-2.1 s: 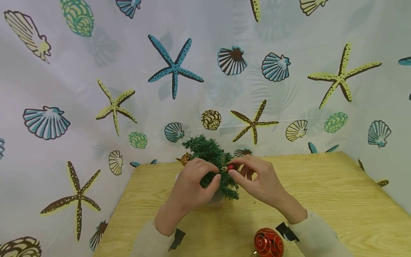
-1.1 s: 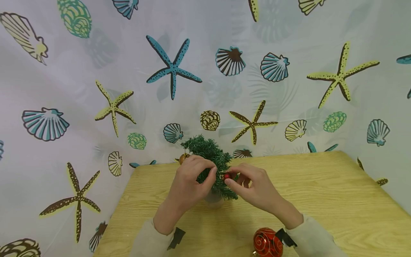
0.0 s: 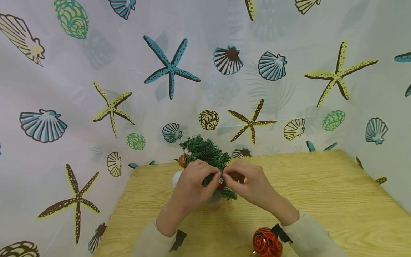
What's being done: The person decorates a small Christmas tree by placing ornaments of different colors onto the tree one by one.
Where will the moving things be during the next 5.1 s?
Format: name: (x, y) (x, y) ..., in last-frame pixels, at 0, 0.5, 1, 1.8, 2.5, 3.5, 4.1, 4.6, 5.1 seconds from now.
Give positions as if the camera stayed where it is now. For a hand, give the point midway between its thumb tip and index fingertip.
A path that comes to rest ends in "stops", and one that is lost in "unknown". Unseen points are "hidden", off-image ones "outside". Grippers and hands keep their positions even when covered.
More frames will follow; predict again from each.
small red ball ornament: (222, 185) (221, 177) (222, 175) hidden hidden (222, 178) stops
left hand: (221, 172) (216, 165) (217, 162) (220, 169) (221, 169) (210, 148) stops
right hand: (224, 173) (223, 165) (222, 162) (222, 166) (223, 166) (227, 165) (235, 173) (245, 192) (249, 214)

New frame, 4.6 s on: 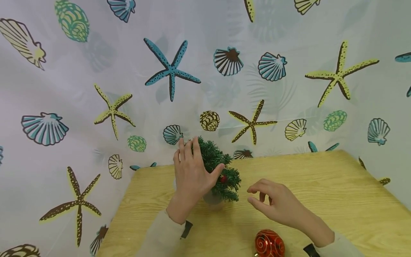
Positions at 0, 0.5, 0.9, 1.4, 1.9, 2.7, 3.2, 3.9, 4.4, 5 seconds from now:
large red ornament with gold swirls: (270, 245) (270, 245) (269, 244) (269, 244) (268, 244) (267, 242) (261, 226) (249, 201) (246, 191) (242, 185)
left hand: (211, 149) (211, 149) (211, 149) (211, 150) (209, 151) (204, 150) (205, 150) (205, 153) (209, 165) (224, 187)
right hand: (247, 193) (250, 215) (253, 234) (254, 236) (253, 236) (252, 233) (251, 214) (245, 191) (242, 181) (238, 176)

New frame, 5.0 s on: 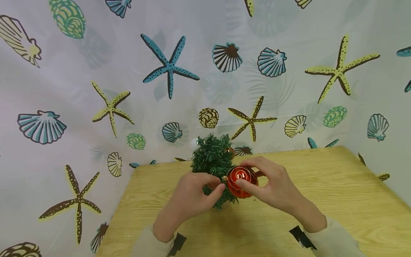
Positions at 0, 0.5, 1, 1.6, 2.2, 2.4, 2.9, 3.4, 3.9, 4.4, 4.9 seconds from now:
large red ornament with gold swirls: (242, 182) (241, 183) (242, 184) (236, 194) (233, 200) (233, 201) (231, 198) (232, 185) (234, 177) (232, 180) (232, 182)
left hand: (224, 184) (225, 184) (221, 180) (223, 175) (229, 178) (230, 179) (226, 174) (218, 158) (217, 152) (217, 155) (218, 158)
right hand: (238, 173) (237, 174) (238, 175) (235, 185) (232, 187) (230, 185) (227, 177) (223, 159) (223, 152) (221, 155) (221, 157)

